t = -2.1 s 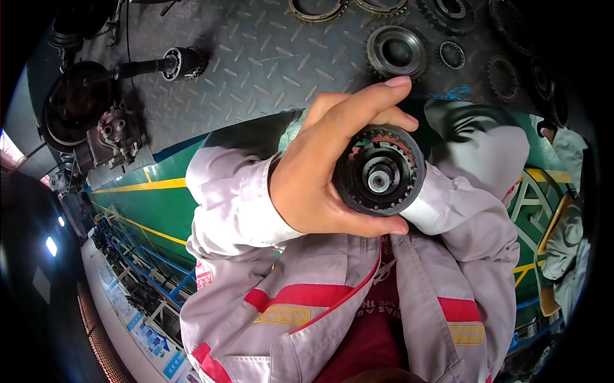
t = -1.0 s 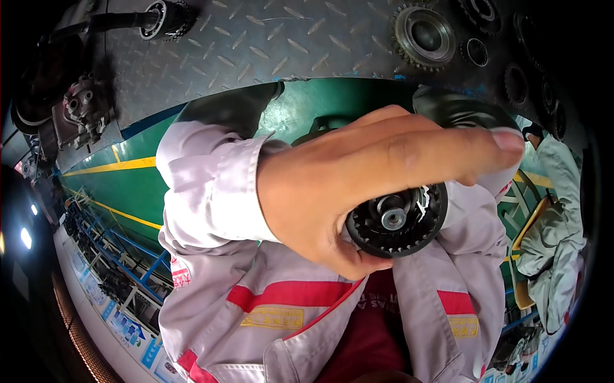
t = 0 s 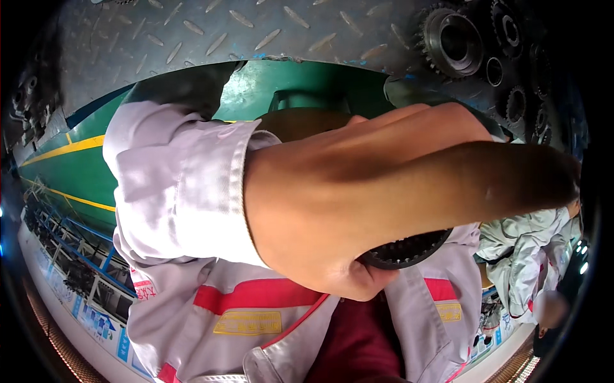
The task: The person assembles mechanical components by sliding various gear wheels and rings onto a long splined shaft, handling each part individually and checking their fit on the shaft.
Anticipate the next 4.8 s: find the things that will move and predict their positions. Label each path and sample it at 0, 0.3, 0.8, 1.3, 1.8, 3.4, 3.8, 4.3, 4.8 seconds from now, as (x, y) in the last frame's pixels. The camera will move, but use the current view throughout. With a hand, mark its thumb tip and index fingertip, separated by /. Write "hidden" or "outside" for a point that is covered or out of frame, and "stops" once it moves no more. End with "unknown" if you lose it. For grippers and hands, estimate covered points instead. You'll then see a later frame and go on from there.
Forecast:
long splined shaft with hub: (392, 208) (398, 204) (381, 202) (382, 204) (384, 169) (342, 128) (329, 125) (340, 129) (345, 126)
dark synchronizer sleeve ring: (405, 247) (408, 207) (409, 214) (402, 210) (398, 183) (344, 127) (336, 127) (336, 130) (340, 124)
short input shaft with bearing and gear: hidden hidden hidden hidden hidden hidden (372, 207) (376, 177) (357, 154)
left hand: (402, 246)/(501, 155) (393, 236)/(491, 141) (402, 247)/(489, 143) (388, 226)/(471, 171) (378, 200)/(472, 162) unknown
right hand: (328, 183)/(318, 148) (328, 177)/(324, 142) (337, 172)/(338, 136) (345, 168)/(347, 132) (392, 156)/(401, 119) (321, 135)/(324, 107) (315, 135)/(318, 102) (322, 142)/(324, 106) (323, 136)/(327, 103)

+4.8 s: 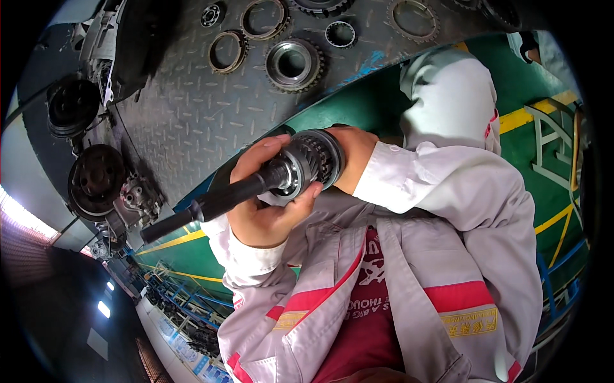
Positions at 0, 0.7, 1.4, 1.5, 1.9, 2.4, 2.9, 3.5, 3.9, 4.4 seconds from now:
long splined shaft with hub: (328, 157) (327, 162) (319, 156) (312, 161) (422, 128) hidden hidden (76, 123) (69, 168) (74, 118)
dark synchronizer sleeve ring: (323, 158) (323, 163) (332, 165) (334, 165) (340, 167) (140, 131) (116, 140) (120, 142) (122, 143) hidden
short input shaft with bearing and gear: (264, 180) (256, 195) (220, 200) (215, 212) (284, 200) (144, 161) (126, 147) (129, 151) (131, 154) hidden
small needle roller bearing: (340, 34) (340, 34) (340, 34) (340, 34) (340, 34) (340, 34) (340, 34) (340, 34) (340, 34) outside
left hand: (319, 190)/(272, 145) (309, 205)/(265, 136) (292, 184)/(286, 137) (288, 191)/(280, 150) (326, 186)/(298, 152) (220, 133)/(103, 102) (158, 126)/(97, 102) (106, 156)/(93, 114) (103, 181)/(96, 117) (113, 157)/(102, 103)
right hand: (309, 173)/(309, 149) (313, 179)/(311, 158) (311, 163)/(302, 152) (311, 165)/(301, 155) (353, 152)/(350, 152) (102, 121)/(89, 140) (89, 148)/(81, 156) (235, 21)/outside (376, 56)/(365, 35) outside

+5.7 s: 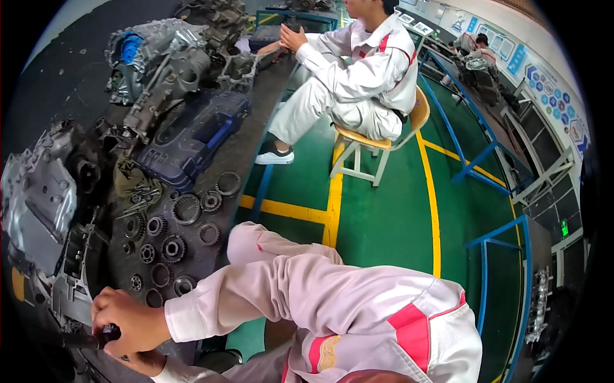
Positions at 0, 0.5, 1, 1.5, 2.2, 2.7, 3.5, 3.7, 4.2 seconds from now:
long splined shaft with hub: (79, 340) (91, 289) (89, 293) (86, 337) (81, 311) (91, 297) (92, 289) (73, 273) (73, 279)
small needle roller bearing: (111, 332) (115, 324) (114, 313) (107, 338) (109, 325) (115, 315) (114, 306) hidden hidden
steel helical gear wheel: (185, 285) (185, 285) (185, 285) (185, 285) (120, 245) (97, 277) (65, 343) (88, 337) (96, 337)
left hand: (117, 336)/(104, 324) (142, 319)/(111, 317) (135, 321)/(105, 318) (117, 341)/(98, 333) (123, 328)/(99, 327) (133, 317)/(103, 316) (135, 313)/(104, 312) (132, 316)/(102, 315) (132, 319)/(100, 316)
right hand: (116, 350)/(104, 334) (123, 346)/(107, 316) (145, 337)/(128, 318) (195, 294)/(175, 271) (117, 224)/(113, 239) (55, 190)/(57, 177) unknown

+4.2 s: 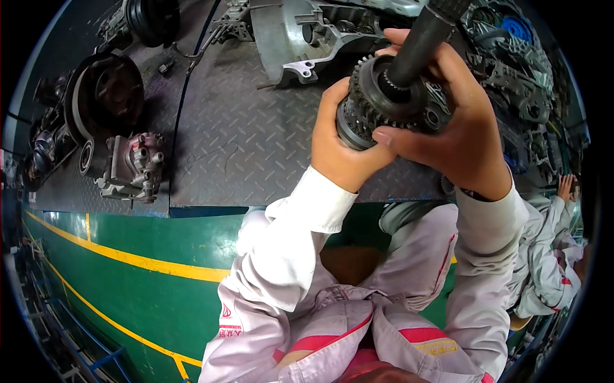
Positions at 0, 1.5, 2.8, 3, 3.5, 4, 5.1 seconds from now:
long splined shaft with hub: (420, 43) (375, 34) (409, 43) (417, 41) (322, 13) (268, 9) (277, 28)
dark synchronizer sleeve ring: (361, 126) (352, 127) (357, 123) (357, 118) (343, 116) (329, 113) (342, 125)
short input shaft with bearing and gear: hidden hidden hidden hidden (361, 145) (344, 141) (357, 144)
steel helical gear wheel: (389, 91) (360, 94) (381, 91) (385, 91) (340, 83) (303, 81) (311, 99)
left hand: (399, 139)/(360, 79) (389, 132)/(345, 77) (404, 136)/(360, 78) (406, 136)/(363, 80) (369, 116)/(341, 74) (332, 110)/(312, 75) (343, 136)/(324, 90)
right hand: (390, 131)/(392, 33) (387, 196)/(421, 123) (468, 144)/(461, 115) (474, 129)/(449, 99) (438, 102)/(418, 78) (408, 166)/(413, 148) (433, 134)/(432, 122)

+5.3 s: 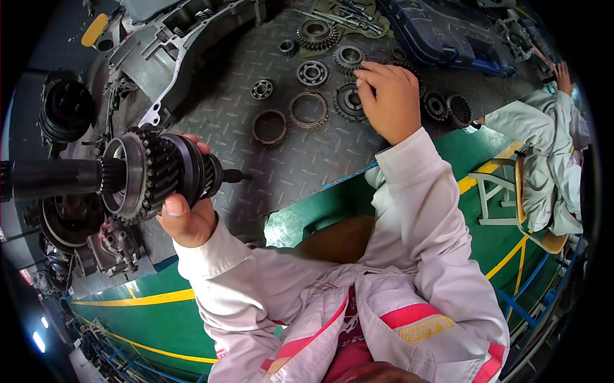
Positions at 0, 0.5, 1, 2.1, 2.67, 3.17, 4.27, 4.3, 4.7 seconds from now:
long splined shaft with hub: (62, 178) (56, 182) (57, 184) (128, 101) (125, 114) (105, 126) (162, 51) (158, 53) (123, 75)
steel helical gear wheel: (139, 175) (133, 175) (130, 179) (165, 147) (163, 151) (163, 153) (193, 135) (190, 136) (169, 140)
left hand: (173, 203)/(164, 136) (161, 207)/(159, 138) (157, 204)/(146, 137) (202, 178)/(160, 127) (199, 179)/(158, 126) (197, 178)/(164, 126) (229, 169)/(177, 118) (225, 167)/(176, 117) (200, 161)/(163, 123)
right hand: (364, 82)/(360, 70) (343, 121)/(348, 102) (405, 127)/(408, 114) (387, 134)/(399, 102) (384, 135)/(398, 124) (314, 139)/(313, 110) unknown

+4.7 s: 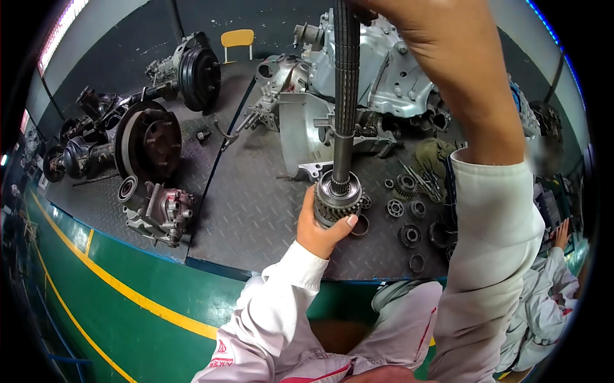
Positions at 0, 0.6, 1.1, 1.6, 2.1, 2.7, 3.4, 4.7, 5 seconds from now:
long splined shaft with hub: (343, 139) (358, 138) (363, 140) (368, 140) (352, 153) (283, 141) (326, 161) (286, 144) (287, 145)
dark synchronizer sleeve ring: hidden hidden hidden (337, 214) (334, 214) (331, 214) hidden (321, 216) (322, 215)
steel helical gear wheel: (339, 194) (339, 203) (340, 201) (346, 200) (342, 207) (316, 198) (334, 209) (309, 201) (309, 199)
brass synchronizer ring: (360, 11) (344, 188) (340, 191) (341, 191) (345, 196) (308, 186) (335, 203) (305, 186) (306, 186)
left hand: (357, 218)/(334, 182) (361, 219)/(338, 180) (360, 220)/(338, 183) (363, 220)/(339, 181) (361, 226)/(335, 183) (331, 216)/(316, 179) (357, 235)/(332, 187) (320, 221)/(315, 184) (320, 220)/(317, 185)
right hand: outside (347, 204)/(337, 125) (337, 211)/(328, 154) (339, 230)/(356, 166) (386, 273)/(390, 245) (428, 266)/(433, 259) (420, 265)/(424, 259) (426, 266)/(432, 261) (448, 267)/(455, 261)

